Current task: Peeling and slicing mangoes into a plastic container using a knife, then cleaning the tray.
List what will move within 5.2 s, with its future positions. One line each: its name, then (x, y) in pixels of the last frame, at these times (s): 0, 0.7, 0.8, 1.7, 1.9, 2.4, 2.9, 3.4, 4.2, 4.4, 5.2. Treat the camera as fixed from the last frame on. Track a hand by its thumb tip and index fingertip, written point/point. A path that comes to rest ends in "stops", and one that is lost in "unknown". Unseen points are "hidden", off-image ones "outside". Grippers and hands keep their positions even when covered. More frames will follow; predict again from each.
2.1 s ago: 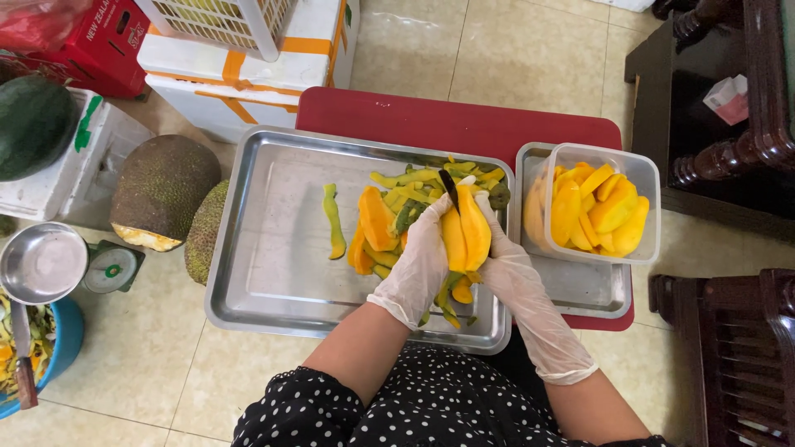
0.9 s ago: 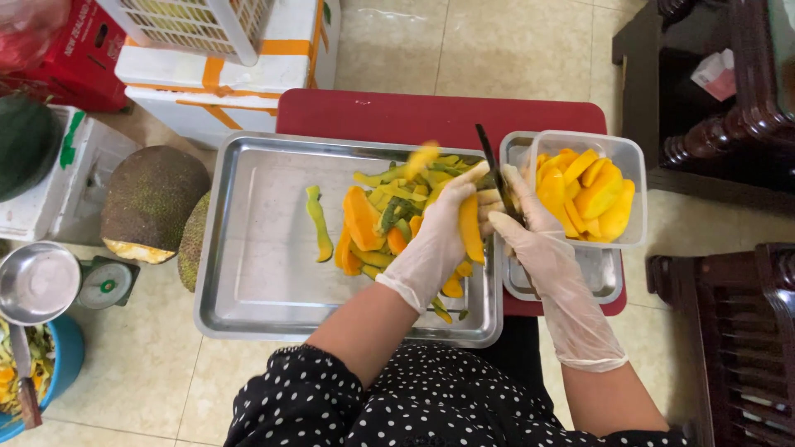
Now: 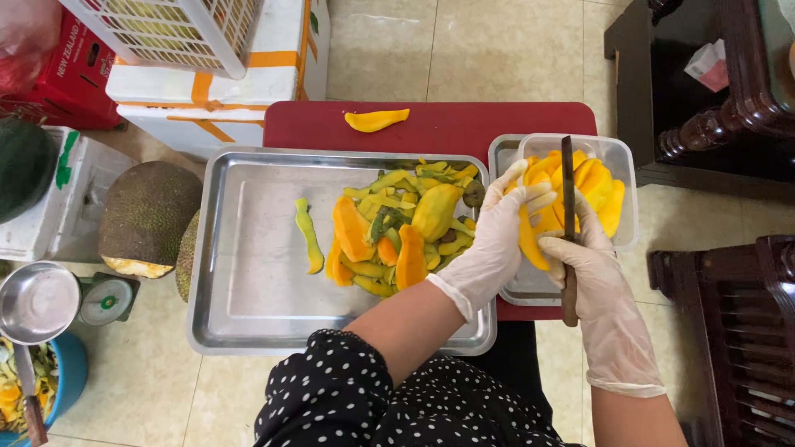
dark-bladed knife with wooden handle: (569, 230) (634, 214) (637, 221) (638, 241) (636, 238) (633, 210) (636, 193) (534, 232) (520, 238) (477, 227) (461, 278)
thin yellow mango slice: (376, 120) (376, 120) (376, 120) (397, 119) (400, 119) (490, 105) (562, 156) stops
long yellow mango slice: (530, 240) (576, 185) stops
peeled mango piece: (435, 211) (435, 211) (435, 211) (435, 211) (435, 211) (435, 211) (435, 211) (437, 194) (438, 170) (424, 162) (378, 212)
left hand: (532, 189)/(523, 163) (495, 148)/(498, 144) (433, 124)/(443, 117) (376, 135)/(382, 116) (386, 149)/(385, 116) (477, 132)/(483, 98) (548, 186)/(553, 167) (464, 220)/(460, 164) (449, 162)/(433, 122) (404, 112)/(426, 109) (358, 173)/(379, 151)
right hand: (538, 242)/(567, 195) (604, 215)/(644, 185) (605, 219)/(639, 194) (614, 242)/(632, 215) (612, 238)/(627, 211) (606, 209)/(625, 183) (604, 193)/(635, 168) (510, 240)/(517, 204) (507, 223)/(523, 181) (479, 227)/(484, 183) (451, 258)/(447, 227)

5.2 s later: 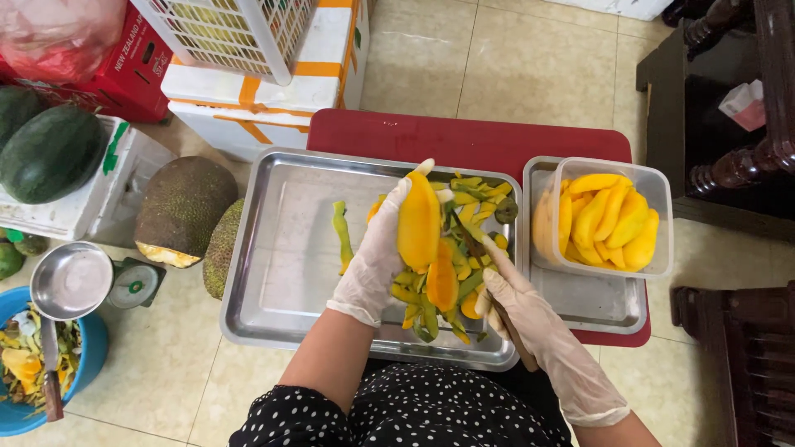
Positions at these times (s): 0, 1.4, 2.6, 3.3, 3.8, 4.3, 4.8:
dark-bladed knife with wooden handle: (494, 292) (477, 252) (492, 233) (599, 227) (641, 209) (587, 291) (560, 286)
peeled mango piece: (419, 221) (456, 224) (484, 240) (569, 242) (571, 229) (542, 198) (536, 197)
greenish-yellow mango slice: hidden hidden (507, 236) (612, 238) (636, 226) stops
left hand: (405, 182)/(425, 164) (431, 188)/(457, 168) (475, 200)/(476, 208) (591, 211)/(580, 201) (589, 204)/(580, 200) (525, 154)/(560, 148) (518, 158)/(553, 151)
right hand: (487, 271)/(483, 241) (479, 262)/(490, 220) (489, 259)/(517, 197) (584, 253)/(611, 192) (640, 244)/(656, 185) (590, 291)/(593, 242) (559, 288)/(568, 246)

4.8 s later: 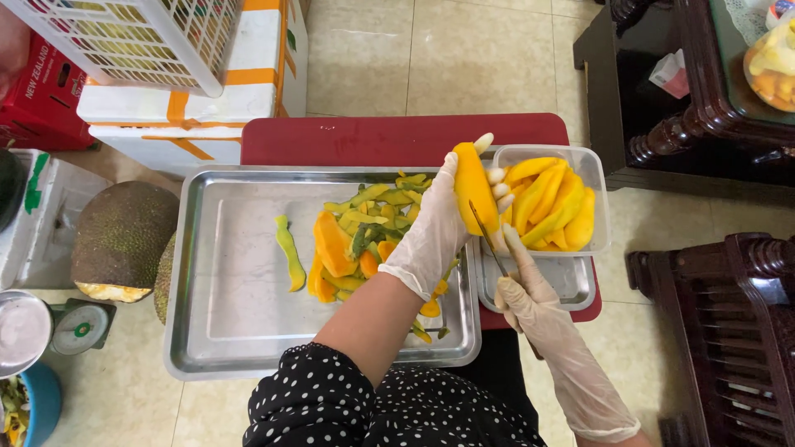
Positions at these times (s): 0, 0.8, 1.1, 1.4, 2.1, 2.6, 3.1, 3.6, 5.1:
dark-bladed knife with wooden handle: (504, 276) (495, 255) (499, 262) (494, 244) (499, 231) (504, 233) (524, 222) (593, 226) (582, 214)
peeled mango piece: (475, 189) (477, 206) (473, 207) (480, 221) (492, 234) (490, 249) (496, 240) (526, 206) (551, 186)
left hand: (453, 151)/(486, 140) (458, 157)/(478, 138) (463, 160)/(481, 142) (481, 178)/(498, 162) (493, 223)/(497, 203) (506, 242)/(512, 230) (512, 241)/(515, 220) (541, 200)/(539, 189) (537, 188)/(538, 157)
right hand: (503, 278)/(509, 234) (489, 262)/(502, 216) (484, 285)/(507, 227) (484, 266)/(504, 206) (493, 251)/(505, 179) (522, 269)/(511, 205) (535, 252)/(528, 187) (564, 228)/(589, 180) (561, 214)/(608, 182)

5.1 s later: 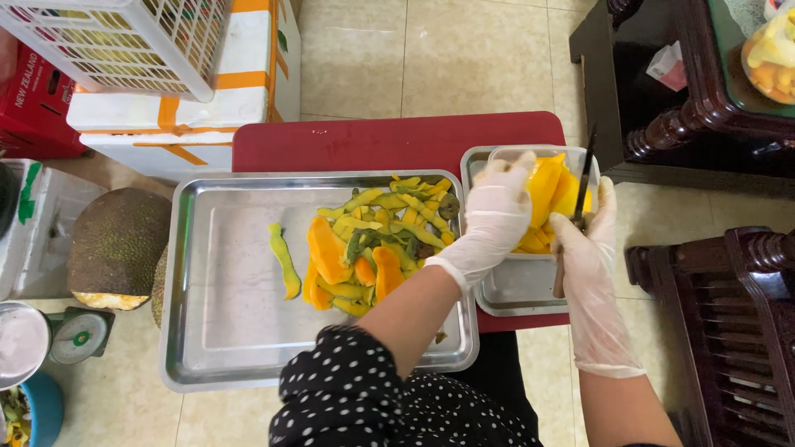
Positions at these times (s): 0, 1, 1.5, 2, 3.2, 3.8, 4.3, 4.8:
dark-bladed knife with wooden handle: (575, 217) (429, 290) stops
greenish-yellow mango slice: (548, 220) (548, 220) (563, 198) (544, 204) (549, 194) (517, 207) (524, 206) (524, 206)
left hand: (529, 191)/(530, 159) (326, 257)/(339, 254) (314, 273)/(326, 261) (325, 275)/(335, 266) (334, 278)/(344, 271) (315, 281)/(332, 288) (294, 308)/(300, 291) (270, 333)/(271, 317)
right hand: (553, 218)/(600, 184) (450, 281)/(449, 246) (495, 225)/(534, 184) (552, 216)/(561, 186) (534, 213)/(561, 173) (527, 214)/(534, 192) (426, 333)/(429, 276) (430, 325)/(437, 265)

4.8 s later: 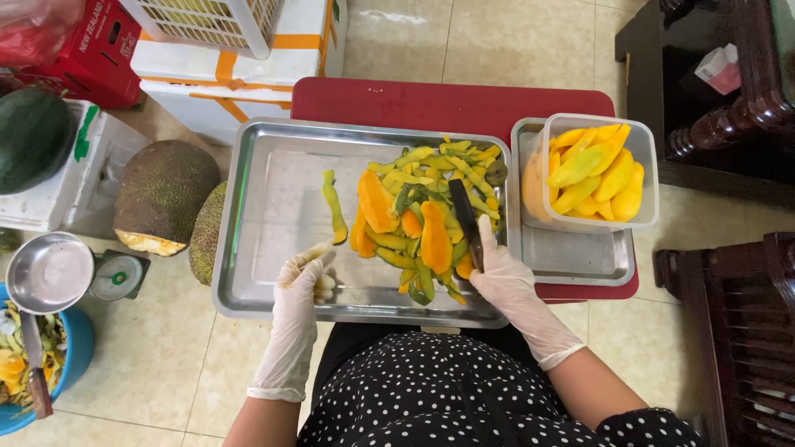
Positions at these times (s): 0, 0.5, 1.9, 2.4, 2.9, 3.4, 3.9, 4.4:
dark-bladed knife with wooden handle: (472, 236) (468, 239) (630, 271) (620, 260) (619, 269) (619, 269) hidden hidden
left hand: (322, 261)/(323, 248) (338, 263)/(339, 252) (341, 272)/(343, 257) (333, 280)/(336, 265) (335, 285)/(342, 270) (300, 258)/(304, 242) (285, 237)/(289, 222) (271, 256)/(277, 244)
right hand: (475, 270)/(486, 214) (473, 279)/(482, 232) (608, 296)/(629, 281) (607, 283)/(624, 267) (620, 272)/(659, 249) (624, 248)/(638, 217) (560, 170)/(559, 134) (525, 171)/(513, 131)

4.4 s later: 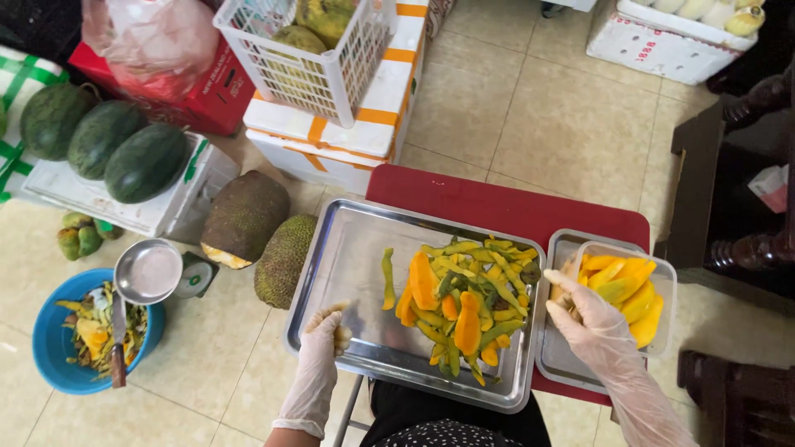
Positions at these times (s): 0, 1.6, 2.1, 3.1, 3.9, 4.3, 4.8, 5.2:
large stainless steel tray: (417, 303) (413, 305) (351, 329) (121, 418) (65, 340) (44, 330) (59, 311) (6, 327)
pile of mango peels and pits: (463, 300) (463, 300) (353, 275) (12, 403) outside outside outside outside
left hand: (338, 316)/(344, 306) (354, 217)/(341, 215) (189, 365)/(185, 387) outside outside (16, 431)/(22, 433) (46, 420)/(61, 412) (51, 427)/(64, 414)

